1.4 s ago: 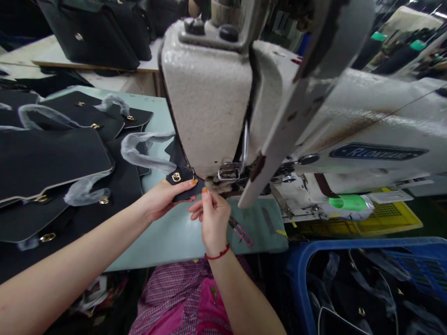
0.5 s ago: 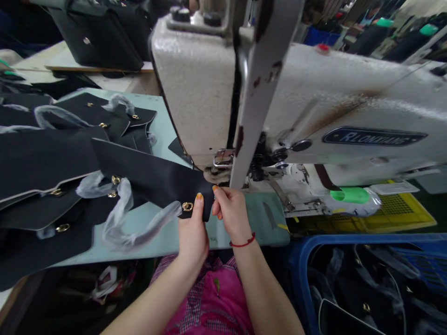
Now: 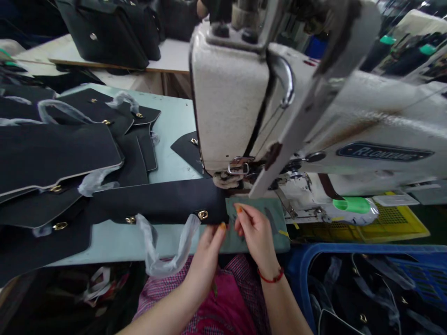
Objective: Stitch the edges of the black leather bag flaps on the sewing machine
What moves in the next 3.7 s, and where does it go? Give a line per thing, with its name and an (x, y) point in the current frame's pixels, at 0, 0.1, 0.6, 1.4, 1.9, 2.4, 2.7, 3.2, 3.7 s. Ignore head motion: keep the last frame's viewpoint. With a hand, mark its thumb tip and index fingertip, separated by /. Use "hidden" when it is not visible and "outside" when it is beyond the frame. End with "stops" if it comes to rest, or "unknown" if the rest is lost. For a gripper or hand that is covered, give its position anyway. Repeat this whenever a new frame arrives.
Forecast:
black leather bag flap with wrapped handle: (161, 203) (161, 203) (161, 203) (161, 203) (161, 203) (164, 205) (158, 203) (153, 212) (150, 211)
black leather bag flap with wrapped handle: (189, 150) (189, 150) (192, 144) (193, 138) hidden hidden hidden (181, 133) (181, 133)
pink thread snips: (244, 229) (244, 229) (254, 224) (199, 181) (243, 233) hidden hidden hidden hidden
left hand: (225, 233)/(229, 226) (223, 297)/(235, 284) (203, 167)/(210, 163) (178, 146)/(190, 127) unknown
right hand: (240, 210)/(234, 211) (245, 224)/(245, 218) (259, 227)/(253, 227) (201, 188)/(202, 190) (238, 237)/(236, 226) (224, 206)/(217, 209) (219, 207)/(218, 219) (219, 208)/(224, 224) (219, 202)/(227, 219)

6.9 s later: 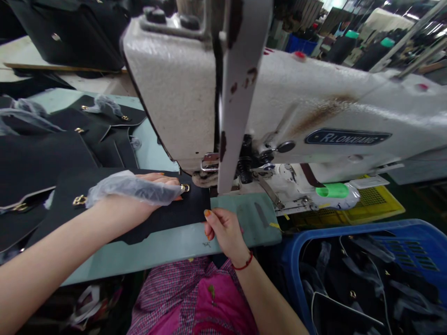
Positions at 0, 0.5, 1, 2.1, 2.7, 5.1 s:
black leather bag flap with wrapped handle: (127, 207) (140, 202) (148, 182) (141, 188) (143, 188) (201, 242)
right hand: (207, 210)/(208, 231) (205, 198)/(206, 218) (205, 188)/(204, 209) (208, 210)/(202, 221) (204, 220)/(198, 232) (203, 202)/(210, 216)

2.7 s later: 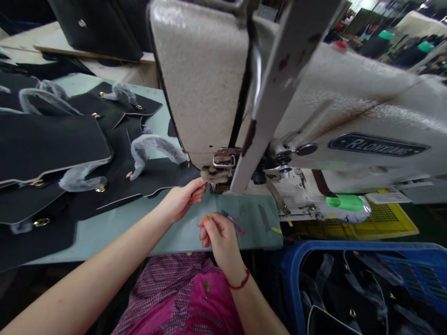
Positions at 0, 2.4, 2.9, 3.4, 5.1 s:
black leather bag flap with wrapped handle: (150, 178) (202, 238) (199, 250) (196, 253) (196, 218)
left hand: (207, 181)/(195, 192) (201, 179)/(204, 174) (198, 220)/(198, 215) (200, 220)/(194, 212) (203, 175)/(199, 171)
right hand: (206, 217)/(200, 228) (208, 198)/(213, 213) (206, 237)/(204, 244) (205, 242)/(203, 252) (207, 191)/(207, 203)

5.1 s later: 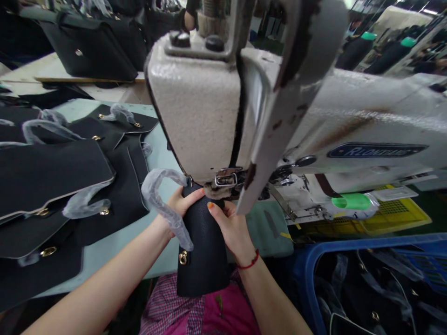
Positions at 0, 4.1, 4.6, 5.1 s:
black leather bag flap with wrapped handle: (203, 233) (180, 201) (183, 206) (195, 216)
right hand: (211, 205)/(212, 216) (202, 198)/(197, 213) (205, 202)/(203, 217) (211, 204)/(213, 220)

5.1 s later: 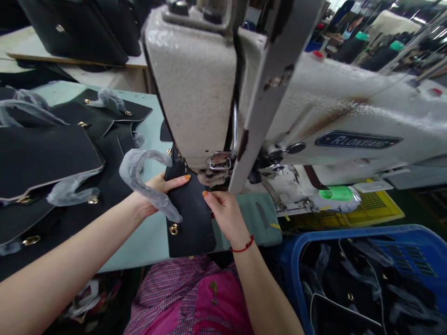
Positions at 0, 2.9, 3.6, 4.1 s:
right hand: (205, 194)/(207, 210) (312, 196)/(297, 188) (201, 197)/(213, 215) (201, 191)/(211, 209)

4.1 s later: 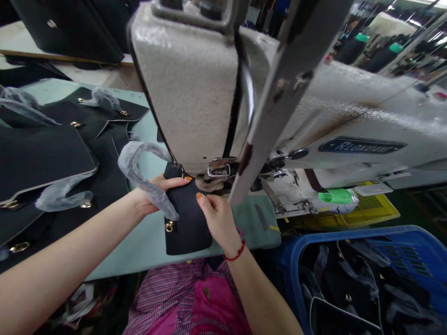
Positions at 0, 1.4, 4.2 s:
left hand: (189, 182)/(195, 177) (198, 200)/(199, 190) (197, 216)/(198, 210)
right hand: (199, 195)/(209, 213) (218, 191)/(221, 201) (205, 229)/(194, 230)

